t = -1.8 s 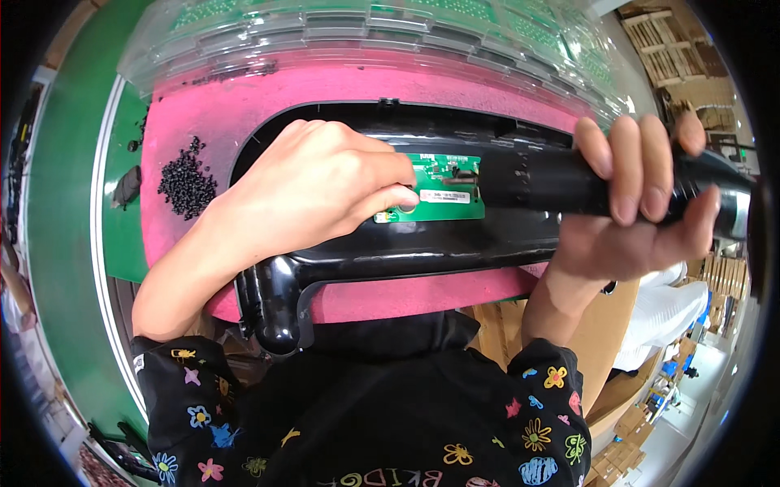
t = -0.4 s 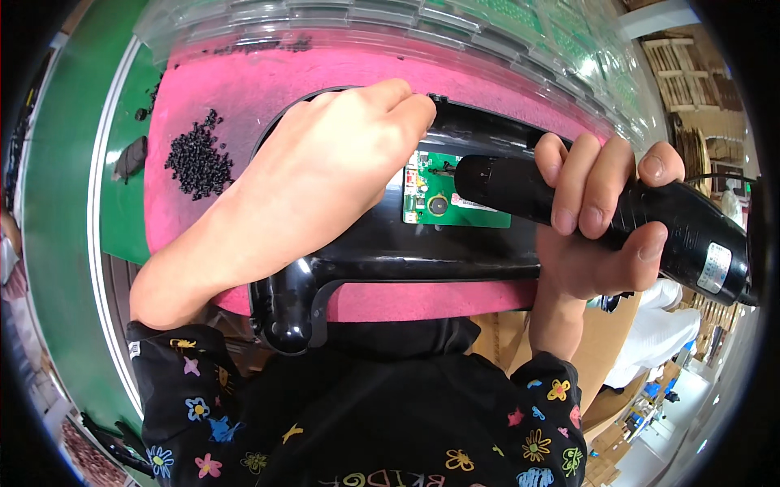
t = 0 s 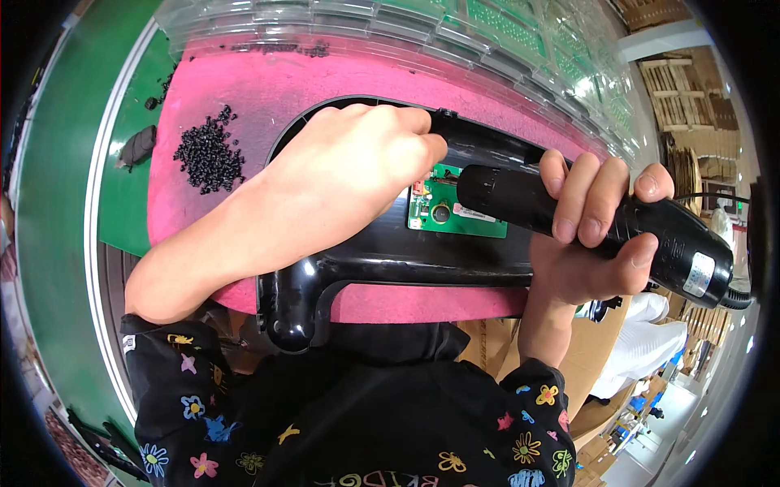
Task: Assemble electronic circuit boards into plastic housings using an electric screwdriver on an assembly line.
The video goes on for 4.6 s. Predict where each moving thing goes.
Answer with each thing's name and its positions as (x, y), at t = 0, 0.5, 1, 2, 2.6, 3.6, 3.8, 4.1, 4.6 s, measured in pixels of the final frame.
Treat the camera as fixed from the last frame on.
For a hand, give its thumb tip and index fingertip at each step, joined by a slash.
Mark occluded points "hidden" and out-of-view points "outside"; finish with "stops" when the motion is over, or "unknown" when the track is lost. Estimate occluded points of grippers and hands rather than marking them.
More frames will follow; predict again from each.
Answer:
black electric screwdriver: (591, 217) (595, 221) (597, 173) (595, 173) (595, 199) (622, 211) (612, 196) (610, 150) (617, 210)
left hand: (415, 170)/(417, 153) (421, 163)/(423, 149) (414, 161)/(426, 140) (412, 170)/(412, 146) (419, 167)/(413, 152) (436, 143)/(436, 130) (430, 140)/(427, 126) (415, 144)/(409, 134) (439, 171)/(440, 157)
right hand: (648, 276)/(655, 178) (656, 276)/(661, 175) (582, 156)/(573, 110) (633, 156)/(606, 93) (682, 248)/(665, 141) (666, 237)/(652, 142) (635, 201)/(612, 116) (574, 136)/(545, 71) (716, 254)/(707, 176)

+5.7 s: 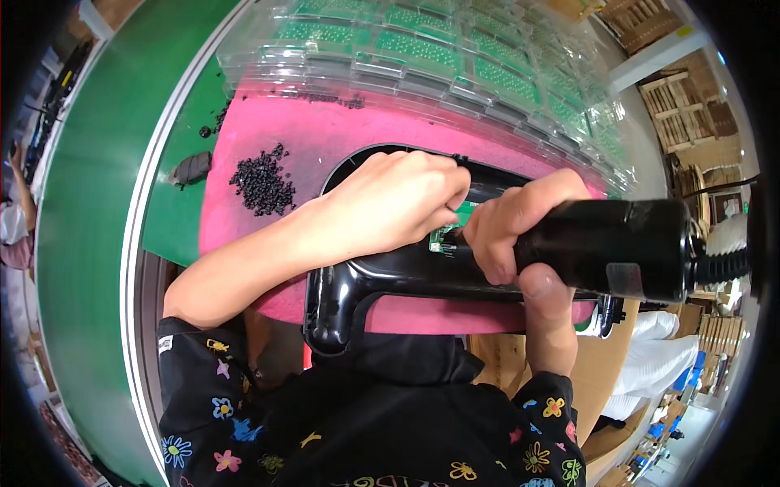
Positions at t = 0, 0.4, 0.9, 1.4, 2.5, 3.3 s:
black electric screwdriver: (585, 246) (594, 278) (621, 276) (624, 253) (634, 247) (581, 176)
black plastic housing with mounted circuit board: (448, 250) (448, 250) (448, 250) (448, 250) (448, 250) (488, 219)
left hand: (448, 213)/(448, 193) (441, 246)/(447, 227) (465, 246)/(478, 217) (418, 259)/(459, 204) (426, 260)/(471, 211) (385, 160)/(395, 149)
right hand: (520, 275)/(521, 210) (573, 332)/(601, 242) (676, 336)/(682, 250) (628, 260)/(620, 210) (588, 253)/(597, 209) (686, 239)/(693, 234)

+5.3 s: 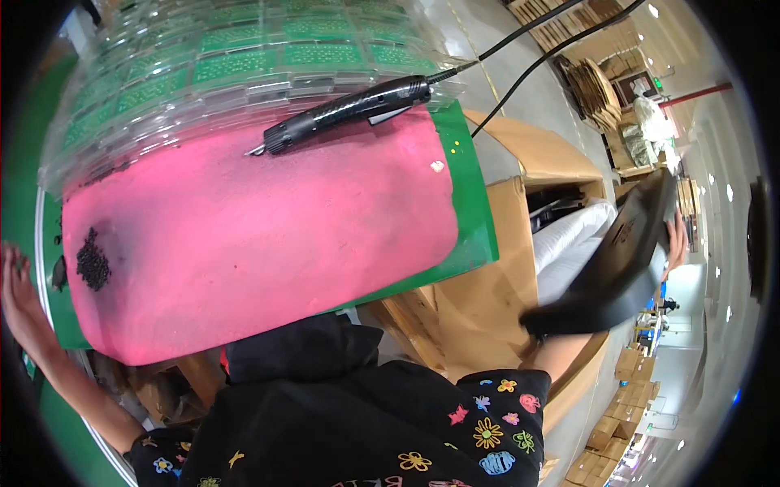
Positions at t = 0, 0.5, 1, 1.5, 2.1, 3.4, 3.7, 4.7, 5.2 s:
black plastic housing: (622, 262) (353, 235) (306, 246) (309, 257) (296, 254) (253, 239) stops
green circuit board: hidden hidden hidden (136, 6) (144, 5) (99, 54) (143, 152) (202, 227) (205, 226)
left hand: (19, 274)/(15, 260) (219, 236)/(220, 177) (182, 212)/(171, 203) (187, 212)/(188, 205) (196, 210)/(195, 201) (143, 172)/(134, 136) (127, 185)/(105, 130) (174, 258)/(170, 211) (175, 260)/(174, 209)
right hand: (651, 218)/(669, 208) (352, 179)/(351, 174) (143, 32)/(141, 13) (137, 14)/outside (135, 18)/outside (118, 43)/(99, 40) (172, 131)/(138, 126) (246, 239)/(236, 194) (252, 239)/(240, 197)

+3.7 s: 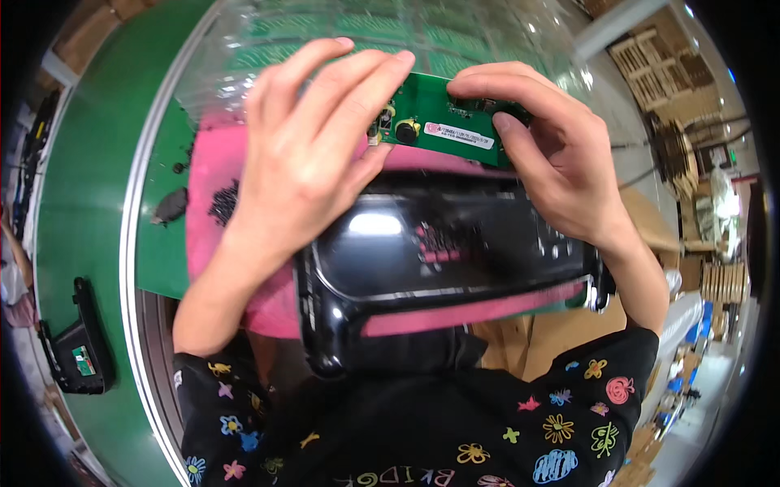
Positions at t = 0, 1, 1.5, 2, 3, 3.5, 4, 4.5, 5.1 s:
black electric screwdriver: (592, 160) (592, 160) (592, 160) (592, 160) (592, 160) (592, 160) (508, 108) (494, 115) (516, 150)
green circuit board: (441, 118) (416, 227) (417, 230) (418, 230) (421, 230) (419, 214) stops
bunch of small black screws: hidden hidden hidden hidden hidden hidden hidden (344, 161) (406, 146)
left hand: (360, 145)/(400, 61) (368, 250)/(386, 196) (368, 253)/(390, 195) (366, 253)/(389, 194) (362, 251)/(378, 197) (290, 131)/(291, 118) (232, 152)/(234, 138) (327, 168)/(337, 156) (376, 165)/(385, 164)
right hand: (501, 119)/(465, 87) (461, 251)/(471, 203) (465, 253)/(472, 206) (466, 252)/(472, 206) (465, 250)/(469, 203) (544, 178)/(562, 138) (541, 89)/(583, 68) (560, 88)/(518, 53) (586, 155)/(581, 96)

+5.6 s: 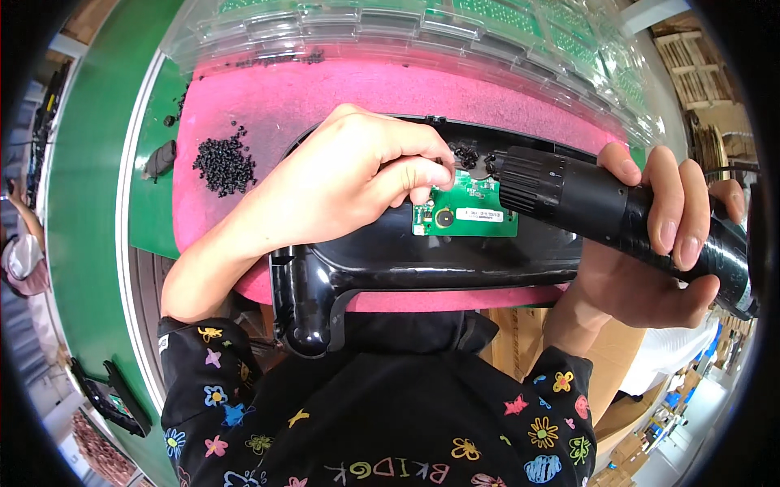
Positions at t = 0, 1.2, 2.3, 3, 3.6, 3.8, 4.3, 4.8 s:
black electric screwdriver: (622, 213) (642, 205) (654, 200) (617, 259) (610, 265) (606, 265) (592, 237) (595, 152)
bunch of small black screws: (473, 158) (534, 190) hidden (488, 217) (480, 211) (474, 210) hidden hidden
left hand: (438, 173)/(436, 176) (442, 183)/(427, 174) (436, 211)/(450, 198) (447, 227)/(461, 201) (448, 233)/(457, 213) (447, 235)/(459, 207) (402, 127)/(441, 96) (396, 121)/(425, 87)
right hand: (702, 316)/(733, 220) (706, 231)/(692, 156) (673, 214)/(650, 153) (705, 349)/(724, 261) (683, 379)/(718, 291) (681, 383)/(719, 290) (639, 311)/(656, 183) (522, 205)/(497, 82)

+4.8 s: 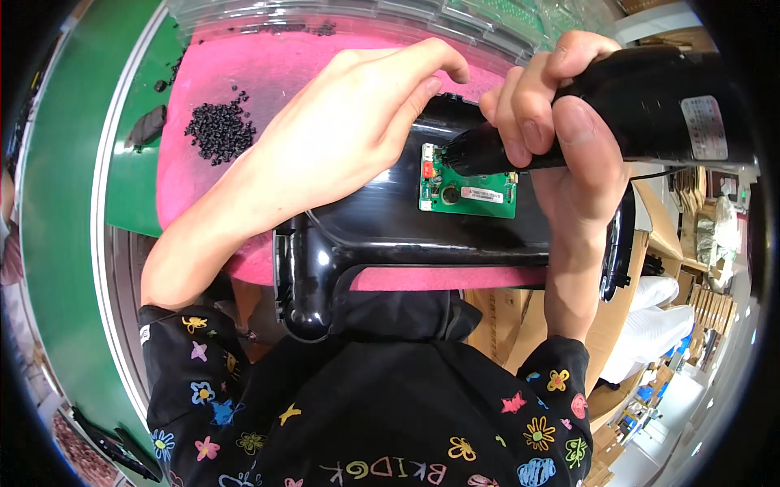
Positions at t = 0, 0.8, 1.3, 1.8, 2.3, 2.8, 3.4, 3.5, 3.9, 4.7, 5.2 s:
black electric screwdriver: (597, 119) (619, 191) (613, 188) (611, 214) (580, 229) (611, 205) (611, 189) (609, 191) (614, 210) (639, 230) (642, 238)
bunch of small black screws: hidden (481, 173) (490, 164) (485, 169) (480, 174) (476, 179) (466, 161) (466, 163) (479, 181) hidden hidden
left hand: (436, 88)/(462, 65) (452, 167)/(491, 130) (440, 164)/(460, 144) (459, 124)/(443, 115) (433, 144)/(444, 125) (449, 170)/(452, 154) (431, 157)/(429, 139) (433, 165)/(431, 143) (447, 192)/(444, 161) (394, 70)/(407, 53) (406, 101)/(416, 84)
right hand: (579, 120)/(553, 51) (715, 225)/(707, 170) (705, 221)/(699, 161) (640, 226)/(622, 151) (522, 286)/(549, 191) (710, 262)/(712, 190) (703, 228)/(696, 166) (711, 237)/(703, 178) (713, 266)/(710, 204) (667, 260)/(665, 198) (664, 278)/(670, 214)

